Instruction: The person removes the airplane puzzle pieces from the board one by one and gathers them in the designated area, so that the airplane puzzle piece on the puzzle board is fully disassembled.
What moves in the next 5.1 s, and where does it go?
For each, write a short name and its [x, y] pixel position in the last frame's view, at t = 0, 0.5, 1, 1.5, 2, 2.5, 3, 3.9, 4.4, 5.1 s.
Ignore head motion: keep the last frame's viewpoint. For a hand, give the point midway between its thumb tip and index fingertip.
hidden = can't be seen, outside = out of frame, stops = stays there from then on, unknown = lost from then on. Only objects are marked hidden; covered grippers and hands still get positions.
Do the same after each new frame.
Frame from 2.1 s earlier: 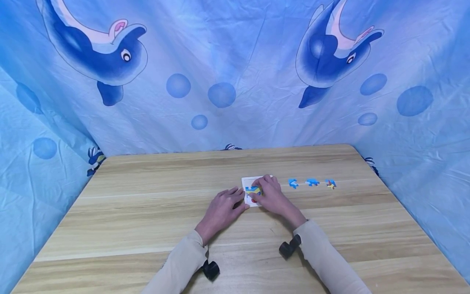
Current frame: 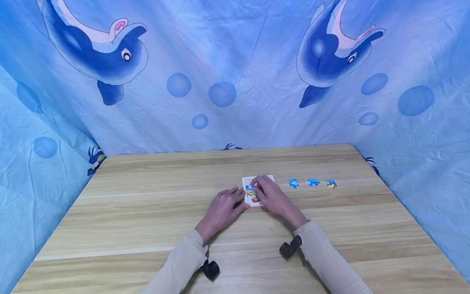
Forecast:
blue and yellow puzzle piece: [251, 191] [252, 192] [251, 191] [258, 191] [272, 192] [287, 194] [297, 199] [301, 201] stops
right hand: [248, 189] [249, 188] [249, 189] [256, 188] [272, 190] [287, 193] [296, 197] [300, 199] stops

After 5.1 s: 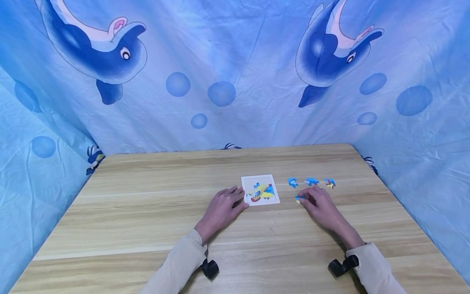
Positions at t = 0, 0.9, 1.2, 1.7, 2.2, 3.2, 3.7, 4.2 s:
right hand: [297, 200] [281, 193] [268, 192] [256, 190] [253, 188] [254, 186] [254, 185] [258, 184]

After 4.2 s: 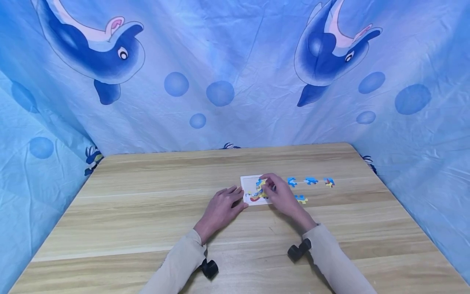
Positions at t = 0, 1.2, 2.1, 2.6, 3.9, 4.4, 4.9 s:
yellow puzzle piece with blue tabs: [261, 186] [288, 190] [312, 195] [318, 197] stops
right hand: [257, 184] [287, 188] [311, 193] [318, 196] [318, 196] [312, 191] [291, 190]

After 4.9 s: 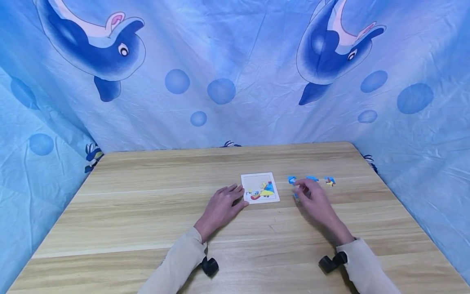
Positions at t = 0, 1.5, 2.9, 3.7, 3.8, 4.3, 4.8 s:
blue, yellow and red puzzle piece: [269, 187] [269, 187] [269, 185] [267, 187] [267, 187] [268, 186] [280, 185]
right hand: [292, 189] [263, 187] [263, 186] [263, 185] [263, 184] [266, 185] [279, 185]

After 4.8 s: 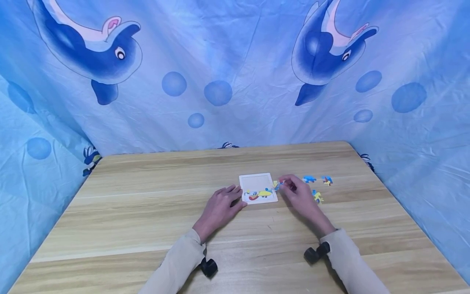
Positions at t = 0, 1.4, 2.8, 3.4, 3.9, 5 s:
blue, yellow and red puzzle piece: [278, 185] [323, 192] [334, 197] stops
right hand: [276, 185] [326, 190] [338, 194] [337, 193] [337, 193] [292, 192]

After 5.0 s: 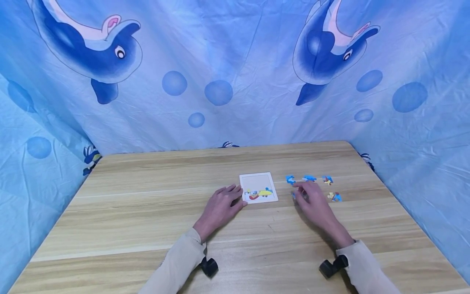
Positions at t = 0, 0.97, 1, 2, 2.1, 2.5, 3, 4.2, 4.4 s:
right hand: [292, 191] [255, 194] [254, 194] [245, 195] stops

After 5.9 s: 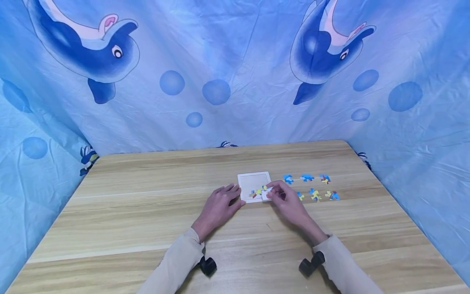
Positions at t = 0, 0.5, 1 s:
mostly white corner puzzle piece: [267, 194] [279, 197] [289, 202]
right hand: [264, 193] [277, 197] [288, 201]

